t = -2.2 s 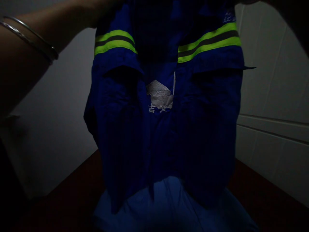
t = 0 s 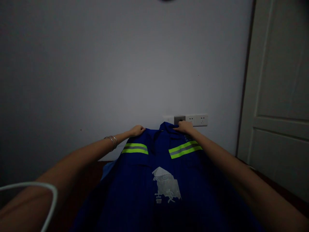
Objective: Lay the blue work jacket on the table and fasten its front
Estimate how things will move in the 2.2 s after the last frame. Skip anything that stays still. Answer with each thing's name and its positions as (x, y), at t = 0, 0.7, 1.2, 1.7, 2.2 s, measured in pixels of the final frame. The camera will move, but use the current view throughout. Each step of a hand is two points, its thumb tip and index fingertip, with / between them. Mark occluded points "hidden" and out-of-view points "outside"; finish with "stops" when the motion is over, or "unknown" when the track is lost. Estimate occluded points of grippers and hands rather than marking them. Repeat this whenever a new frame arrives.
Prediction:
blue work jacket with reflective stripes: (165, 187) (164, 196) (163, 203) (166, 227) outside
left hand: (146, 129)/(143, 133) (146, 143)/(143, 143) unknown
right hand: (173, 129)/(180, 127) (172, 140)/(176, 137) (177, 148)/(178, 144) (179, 214)/(179, 216) unknown

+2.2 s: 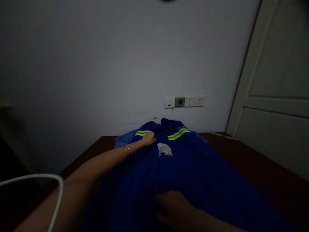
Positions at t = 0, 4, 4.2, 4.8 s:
blue work jacket with reflective stripes: (165, 168) (171, 168) (172, 169) (170, 163)
left hand: (155, 139)/(153, 137) (172, 147)/(169, 144) (171, 149)/(169, 145) (161, 141)/(164, 141)

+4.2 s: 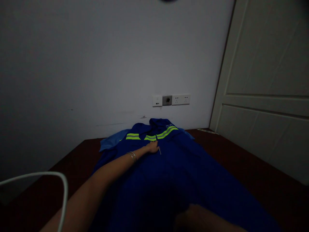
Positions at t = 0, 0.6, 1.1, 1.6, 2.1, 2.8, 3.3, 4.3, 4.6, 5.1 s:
blue work jacket with reflective stripes: (159, 169) (158, 162) (158, 162) (158, 161) (158, 161) (158, 160) (158, 158) (157, 158) (156, 158) (157, 160)
left hand: (160, 148)/(158, 144) (150, 141)/(152, 141) (152, 144)/(154, 143) (154, 142)/(154, 142) (155, 142)/(155, 142) (154, 141)/(154, 143) (154, 138)/(154, 139) (152, 135)/(152, 134) (151, 135)/(153, 135) (151, 138)/(152, 138)
right hand: outside (165, 131)/(164, 133) (163, 137)/(162, 139) (160, 137)/(159, 139) (159, 137)/(159, 139) (159, 136)/(159, 139) (156, 137)/(154, 134) (154, 135)/(153, 136) (154, 136)/(153, 135) (159, 142)/(159, 142)

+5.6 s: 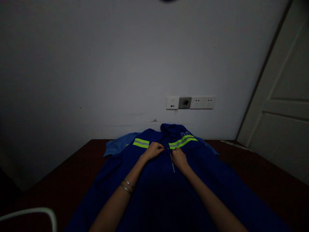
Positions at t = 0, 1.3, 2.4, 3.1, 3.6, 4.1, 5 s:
right hand: (172, 153)/(173, 154) (172, 144)/(170, 147) (171, 146)/(169, 147) (169, 148)/(168, 147) stops

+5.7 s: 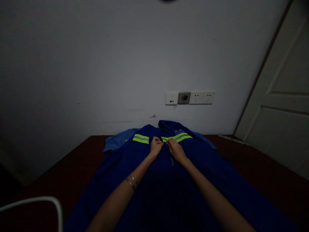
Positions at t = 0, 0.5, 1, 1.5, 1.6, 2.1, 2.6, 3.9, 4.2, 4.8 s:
blue work jacket with reflective stripes: (170, 174) (170, 174) (170, 174) (170, 174) (170, 174) (170, 175) (170, 175) (170, 176) (170, 178) (164, 175)
left hand: (163, 144)/(160, 141) (164, 143)/(165, 141) (165, 146)/(167, 143) (165, 144)/(167, 142) (164, 144)/(166, 142) (164, 143)/(166, 142) (164, 144)/(165, 142) (166, 155)/(168, 152) (169, 166)/(172, 163) (143, 150)/(147, 147)
right hand: (168, 144)/(166, 145) (169, 143)/(166, 144) (168, 144)/(166, 145) (169, 144)/(166, 144) (168, 144)/(166, 144) (166, 142)/(166, 142) (166, 144)/(165, 143) (171, 144)/(168, 141) (170, 146)/(167, 145) (151, 143)/(148, 142)

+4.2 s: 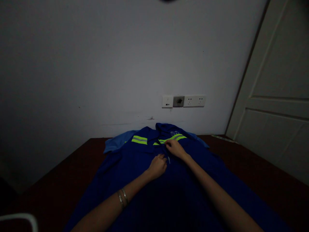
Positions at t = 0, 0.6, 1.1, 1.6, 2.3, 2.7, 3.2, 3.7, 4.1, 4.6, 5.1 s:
blue work jacket with reflective stripes: (167, 175) (161, 172) (161, 170) stops
left hand: (166, 163)/(168, 161) (142, 150)/(146, 147) (144, 153)/(147, 150) (143, 146)/(144, 149) (144, 140)/(144, 144) (144, 139)/(145, 142) (144, 139)/(145, 141) (143, 140)/(145, 143) (143, 140)/(145, 143) (145, 141)/(146, 144) (145, 141)/(144, 146)
right hand: (167, 145)/(164, 144) (149, 142)/(146, 142) (151, 141)/(148, 141) (151, 139)/(149, 135) (149, 148)/(148, 150) (147, 148)/(147, 150) (147, 149)/(148, 150) (147, 149)/(149, 151) (147, 148)/(148, 149) (147, 146)/(148, 146) (148, 145)/(149, 146)

